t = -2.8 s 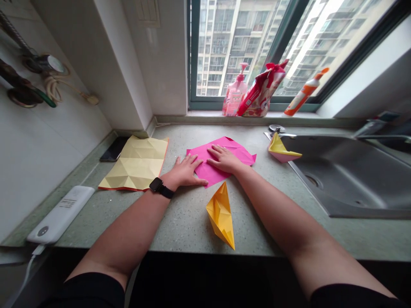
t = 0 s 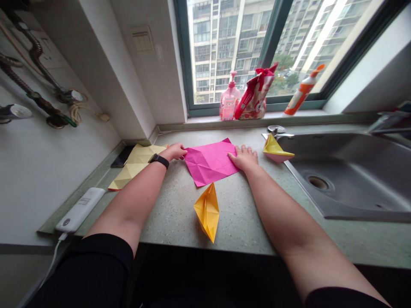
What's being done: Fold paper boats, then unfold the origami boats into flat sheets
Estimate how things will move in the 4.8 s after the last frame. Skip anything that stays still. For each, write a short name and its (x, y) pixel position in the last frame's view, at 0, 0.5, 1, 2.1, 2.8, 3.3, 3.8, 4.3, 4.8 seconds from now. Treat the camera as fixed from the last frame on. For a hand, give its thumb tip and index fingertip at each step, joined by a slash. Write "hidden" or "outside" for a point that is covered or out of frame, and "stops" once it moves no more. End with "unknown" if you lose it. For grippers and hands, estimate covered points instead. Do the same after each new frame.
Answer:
magenta paper sheet: (211, 161) (190, 152) hidden (143, 166) stops
orange-yellow origami paper: (207, 211) (207, 211) (207, 211) (207, 211) (201, 201) (201, 168) (205, 169) (198, 167) (205, 163)
left hand: (188, 157)/(186, 156) (162, 149)/(158, 147) unknown
right hand: (227, 153)/(235, 147) (229, 152)/(236, 147) (229, 153)/(236, 148) (229, 153)/(236, 148) (229, 154)/(235, 148) (201, 161)/(203, 162) (201, 157)/(203, 159) (199, 157)/(205, 160) (223, 146)/(222, 146)

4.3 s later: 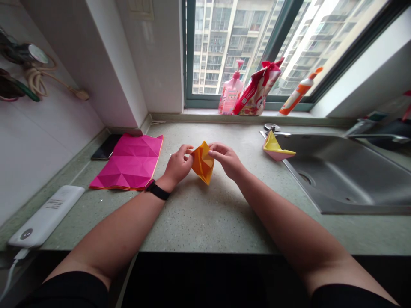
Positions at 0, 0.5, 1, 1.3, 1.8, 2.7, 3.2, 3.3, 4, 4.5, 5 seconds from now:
orange-yellow origami paper: (203, 163) (210, 158) (203, 154) (202, 159) (204, 143) (211, 143) (205, 145) (207, 144) (216, 158) (219, 161) (216, 163)
left hand: (195, 154)/(194, 151) (199, 153)/(197, 159) (191, 146)/(190, 152) (190, 146)/(190, 148) (191, 146)/(194, 144) (187, 148)/(185, 147) (182, 143)/(178, 142) (181, 142)/(179, 142) (195, 173)/(206, 172) (207, 179)/(208, 171) (210, 192)/(201, 165)
right hand: (207, 151)/(210, 155) (230, 140)/(228, 140) (206, 153)/(204, 149) (208, 158)/(205, 156) (217, 142)/(217, 142) (235, 135)/(238, 134) (230, 138)/(232, 135) (234, 136)/(236, 134) (247, 134)/(245, 132) (207, 166)/(203, 159) (206, 165)/(204, 155)

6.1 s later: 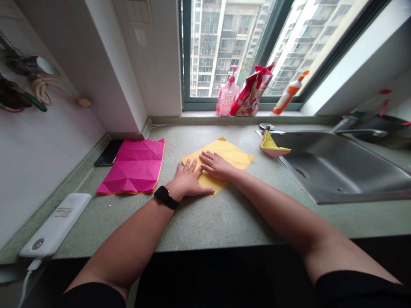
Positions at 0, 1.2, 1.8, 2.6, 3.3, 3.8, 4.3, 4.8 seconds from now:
orange-yellow origami paper: (218, 163) (215, 165) (219, 168) (213, 172) (213, 171) (208, 164) (170, 165) (138, 165)
left hand: (216, 193)/(203, 166) (216, 194)/(203, 166) (191, 162)/(184, 152) (179, 167)/(181, 157) (184, 165)/(189, 164) (183, 156)/(186, 152) unknown
right hand: (200, 167)/(197, 157) (224, 144)/(220, 136) (211, 167)/(211, 156) (209, 172)/(206, 162) (208, 173)/(205, 161) (222, 156)/(222, 149) (220, 159)/(222, 150) (219, 161)/(221, 152)

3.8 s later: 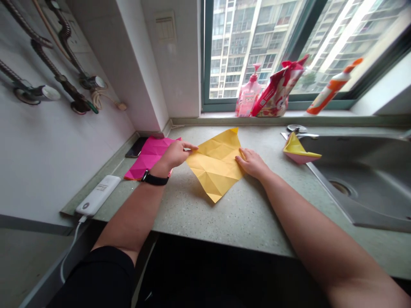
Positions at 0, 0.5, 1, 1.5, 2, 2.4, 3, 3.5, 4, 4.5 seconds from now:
orange-yellow origami paper: (217, 163) (183, 160) (157, 159) (158, 157) (154, 159) stops
pale yellow origami paper: (297, 147) (297, 147) (297, 147) (297, 147) (297, 147) (292, 139) (241, 147) (219, 168) (226, 178) (241, 157)
nested pink and yellow paper boats: (300, 158) (300, 158) (300, 158) (300, 158) (300, 158) (290, 146) (239, 153) (222, 177) (226, 188) (218, 201)
right hand: (235, 157)/(238, 150) (234, 160)/(238, 152) (233, 162)/(237, 154) (233, 162)/(236, 153) (235, 156)/(235, 147) (280, 142)/(291, 130) (244, 157)/(246, 159) (226, 157)/(225, 161) (222, 169)/(225, 173) (240, 145)/(242, 151)

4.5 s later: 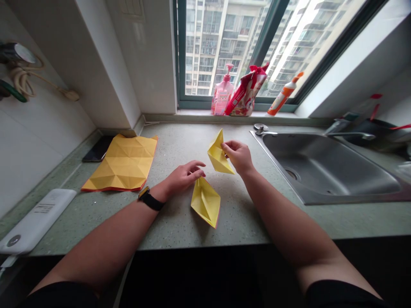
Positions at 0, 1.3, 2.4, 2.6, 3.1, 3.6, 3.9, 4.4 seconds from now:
pale yellow origami paper: (219, 155) (198, 159) (199, 149) (198, 150) (192, 155) (190, 151) (190, 146) (190, 144)
left hand: (202, 171)/(205, 167) (192, 155)/(194, 154) (190, 151)/(190, 152) (198, 155)/(194, 159) (189, 154)/(188, 160) (189, 153)/(189, 158) (189, 151)/(187, 151) (179, 141)/(183, 144)
right hand: (219, 143)/(221, 149) (209, 147)/(210, 152) (204, 151)/(205, 156) (203, 152)/(203, 156) (199, 163)/(200, 165) (198, 160)/(200, 162) (208, 149)/(209, 153) (214, 150)/(217, 152)

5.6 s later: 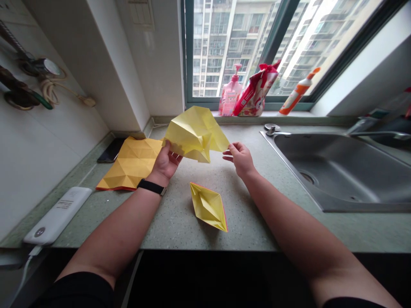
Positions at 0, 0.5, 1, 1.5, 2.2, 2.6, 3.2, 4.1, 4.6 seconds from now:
pale yellow origami paper: (196, 135) (198, 142) (209, 138) (207, 143) (204, 144) (207, 145) (206, 143) (213, 163) (214, 164)
left hand: (169, 137)/(173, 140) (193, 157)/(192, 147) (190, 161)/(188, 146) (185, 152)/(187, 145) (192, 154)/(191, 143) (197, 165)/(198, 154) (191, 147)/(191, 147) (200, 176)/(203, 169) (206, 189)/(202, 165)
right hand: (226, 143)/(230, 147) (227, 141)/(229, 146) (240, 135)/(241, 142) (237, 138)/(238, 141) (219, 152)/(217, 149) (226, 145)/(223, 145) (225, 146)/(223, 146) (213, 162)/(209, 157) (219, 158)/(221, 149)

